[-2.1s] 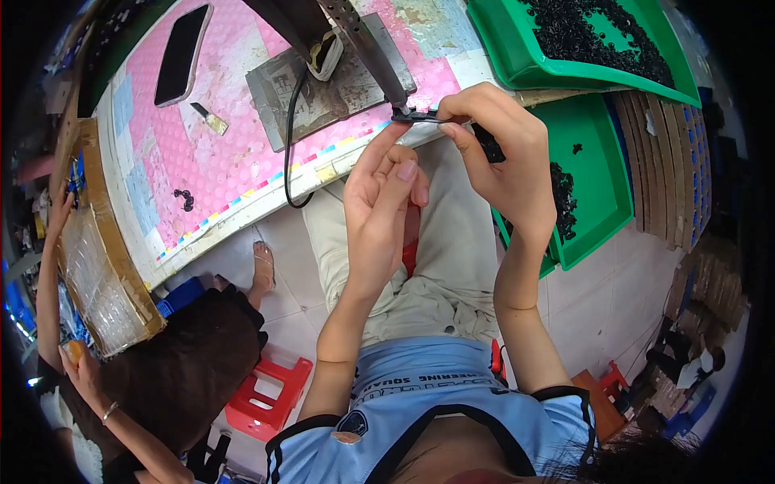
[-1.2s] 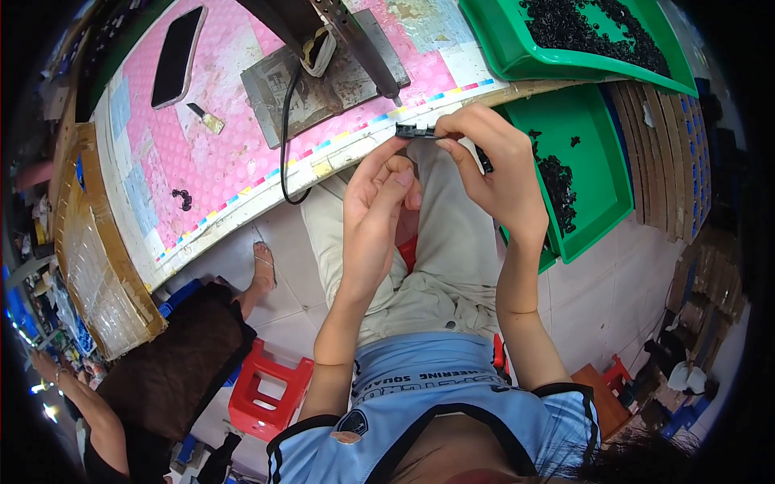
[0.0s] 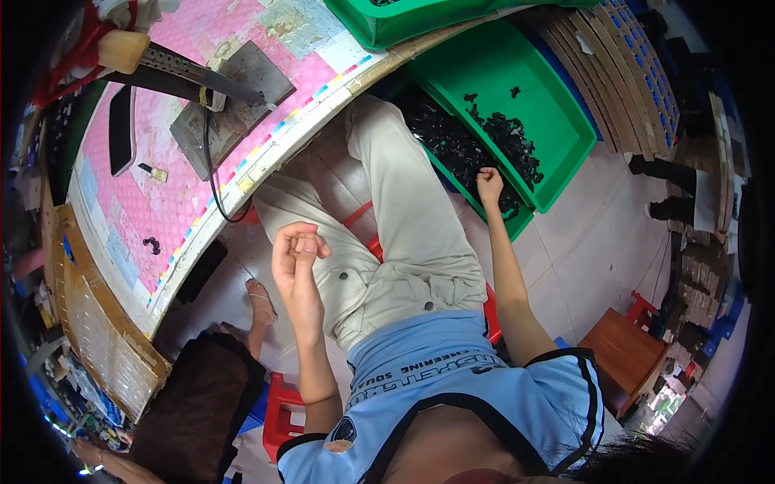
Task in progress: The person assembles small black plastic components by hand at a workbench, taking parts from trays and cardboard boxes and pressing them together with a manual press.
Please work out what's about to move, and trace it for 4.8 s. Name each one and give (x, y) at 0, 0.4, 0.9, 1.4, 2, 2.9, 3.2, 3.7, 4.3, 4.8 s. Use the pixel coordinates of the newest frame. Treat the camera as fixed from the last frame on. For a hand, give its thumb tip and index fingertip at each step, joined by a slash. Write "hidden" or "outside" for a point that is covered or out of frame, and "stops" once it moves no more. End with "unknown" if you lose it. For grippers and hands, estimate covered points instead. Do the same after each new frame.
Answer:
black plastic housing: hidden hidden hidden hidden hidden hidden (482, 156) (427, 187) (411, 217) (412, 213)
small black plastic clip: (147, 242) (147, 242) (147, 242) (131, 251) (247, 223) (343, 224) (362, 228) (394, 236) (389, 238) (399, 233)
left hand: (312, 238)/(315, 229) (283, 251)/(283, 241) (147, 257)/(142, 255) (131, 247)/(132, 248) (251, 230)/(240, 210) (344, 232)/(341, 216) (353, 223)/(349, 213) (387, 242)/(386, 229) (387, 247)/(380, 234) (396, 241)/(388, 233)
right hand: (479, 172)/(482, 169) (481, 193)/(498, 188) (487, 195)/(492, 192) (482, 197)/(492, 192) (484, 193)/(492, 189) (485, 187)/(489, 186) (481, 158)/(484, 156) (439, 179)/(433, 164) (433, 209)/(430, 202) (421, 203)/(422, 187)

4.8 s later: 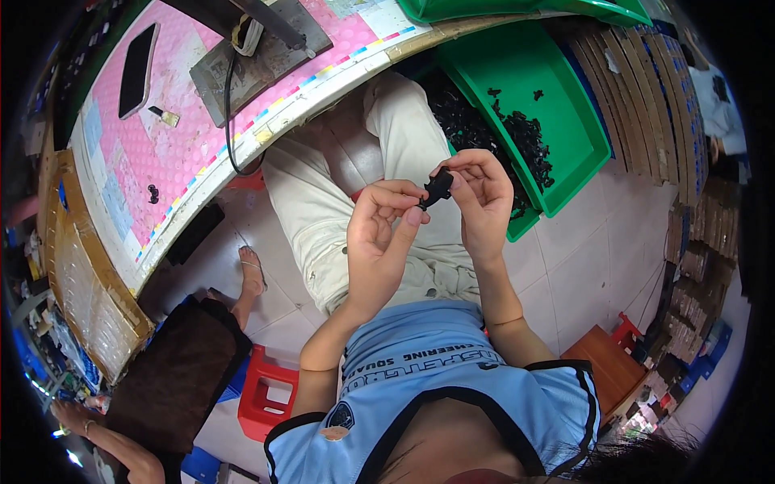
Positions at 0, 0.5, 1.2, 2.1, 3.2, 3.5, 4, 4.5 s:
black plastic housing: (438, 186) (412, 185) (434, 187) (433, 197) (434, 211) (430, 207) (432, 206) (449, 190)
small black plastic clip: (423, 204) (418, 201) (417, 203) (424, 213) (424, 229) (418, 224) (415, 218) (402, 212)
left hand: (419, 213)/(412, 203) (415, 209)/(407, 201) (407, 211)/(408, 195) (420, 229)/(410, 210) (416, 237)/(413, 221) (419, 236)/(412, 218) (415, 228)/(406, 207) (391, 221)/(387, 204)
right hand: (449, 178)/(452, 161) (435, 191)/(428, 182) (457, 187)/(448, 170) (448, 210)/(452, 197) (451, 222)/(454, 211) (443, 222)/(447, 210) (438, 224)/(443, 201) (453, 208)/(464, 182)

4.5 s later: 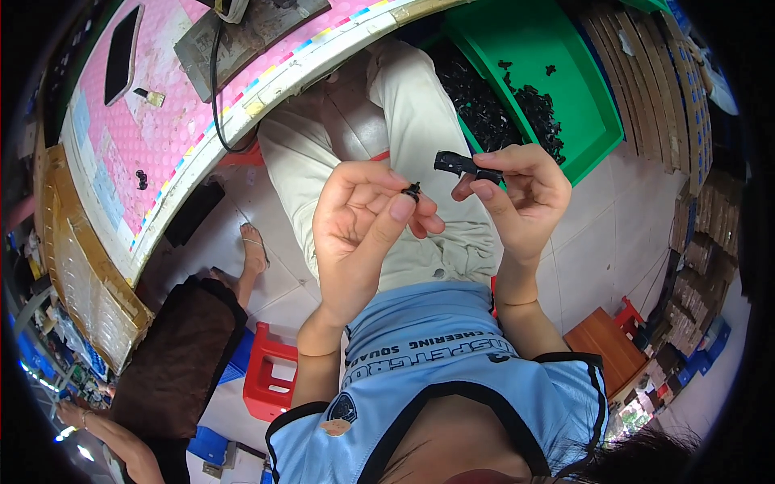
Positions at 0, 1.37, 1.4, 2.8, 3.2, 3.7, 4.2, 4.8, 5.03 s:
black plastic housing: (465, 166) (450, 180) (449, 180) (408, 150) (360, 96) (333, 38) (326, 25) stops
small black plastic clip: (412, 191) (428, 195) (428, 195) (387, 152) hidden hidden hidden hidden hidden
left hand: (399, 202)/(394, 181) (426, 209)/(420, 189) (425, 210)/(420, 189) (391, 164)/(374, 139) (345, 108)/(344, 98) (325, 73)/(328, 46) (316, 65)/(319, 34) (315, 69)/(320, 31) (313, 71)/(321, 33)
right hand: (469, 187)/(482, 158) (454, 200)/(472, 181) (453, 201)/(471, 183) (431, 166)/(431, 149) (385, 109)/(382, 94) (368, 39)/(362, 30) unknown

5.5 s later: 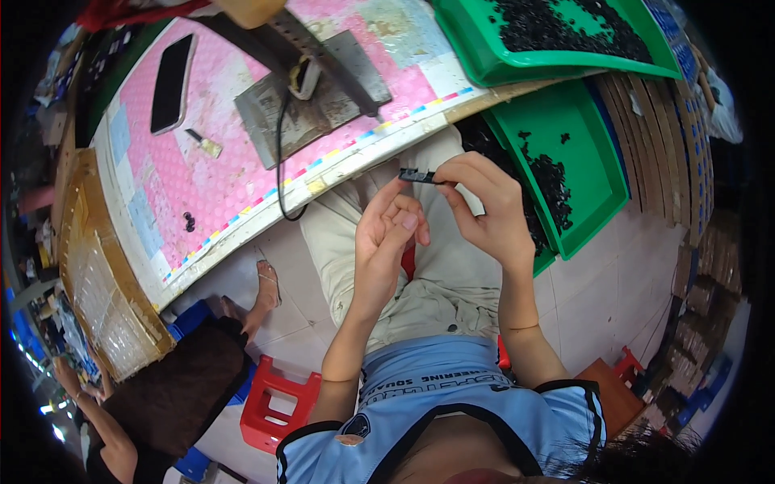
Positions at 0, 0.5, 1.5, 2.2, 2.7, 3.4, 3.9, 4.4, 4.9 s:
black plastic housing: (423, 177) (534, 183) hidden hidden hidden hidden hidden hidden hidden
black plastic housing: hidden hidden hidden (511, 218) (478, 196) (478, 268) (476, 254) (469, 250) (468, 247)
small black plastic clip: hidden hidden hidden (177, 231) (399, 247) (451, 264) (460, 264) stops
left hand: (411, 215)/(408, 175) (454, 249)/(457, 222) (192, 249)/(180, 239) (181, 233)/(176, 234) (397, 249)/(389, 239) (444, 270)/(447, 258) (454, 268)/(457, 256) (451, 263)/(453, 255) (455, 271)/(447, 261)
right hand: (449, 186)/(444, 174) (537, 175)/(539, 175) (502, 214)/(518, 215) (513, 217)/(516, 218) (495, 192)/(484, 182) (488, 251)/(466, 249) (489, 244)/(467, 237) (484, 249)/(465, 228) (480, 247)/(460, 231)

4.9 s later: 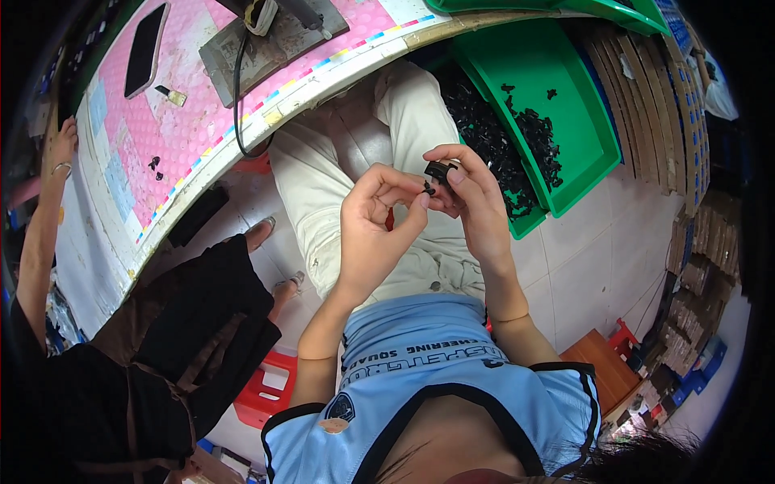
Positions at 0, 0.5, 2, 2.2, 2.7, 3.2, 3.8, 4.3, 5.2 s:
black plastic housing: (441, 173) (439, 177) (434, 189) (439, 193) (438, 185) (419, 176) (331, 201) (257, 245) (333, 216)
left hand: (427, 200)/(417, 188) (429, 201)/(431, 185) (420, 206)/(414, 192) (424, 210)/(415, 199) (425, 205)/(425, 175) (408, 193)/(404, 166) (330, 211)/(318, 195) (259, 255)/(245, 245) (328, 226)/(318, 213)
right hand: (453, 172)/(431, 157) (450, 175)/(432, 163) (450, 184)/(435, 179) (459, 187)/(439, 178) (450, 180)/(446, 158) (437, 171)/(437, 182) (345, 193)/(343, 204) (268, 233)/(267, 241) (349, 204)/(345, 215)

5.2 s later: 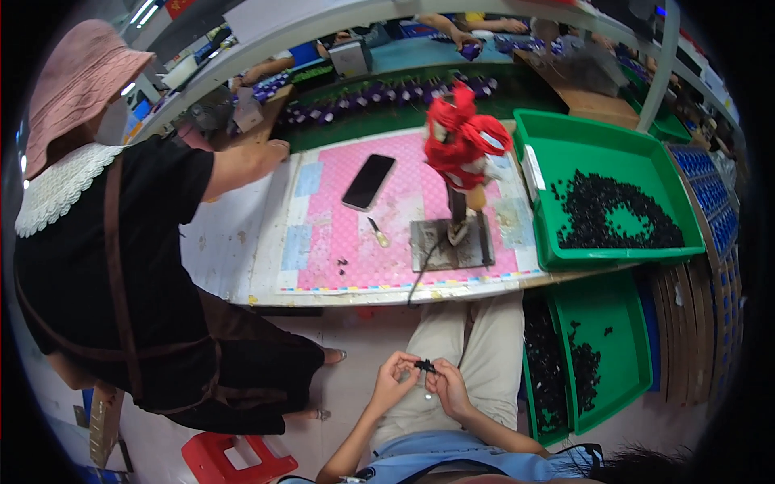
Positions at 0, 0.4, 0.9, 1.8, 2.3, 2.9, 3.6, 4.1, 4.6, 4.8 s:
black plastic housing: (425, 365) (480, 342) (473, 318) (488, 281) (489, 277) (490, 275) (489, 274) (490, 306) (494, 326) (500, 327)
left hand: (419, 370)/(418, 359) (469, 347)/(464, 338) (463, 321)/(463, 319) (476, 294)/(480, 284) (475, 292)/(480, 279) (477, 292)/(482, 278) (476, 292)/(482, 276) (478, 322)/(481, 308) (484, 337)/(483, 331) (476, 342)/(474, 336)
right hand: (439, 363)/(432, 369) (489, 349)/(486, 348) (481, 325)/(481, 323) (501, 290)/(502, 280) (501, 286)/(502, 275) (503, 286)/(503, 274) (502, 284)/(503, 273) (500, 315)/(502, 308) (511, 329)/(502, 337) (515, 332)/(507, 337)

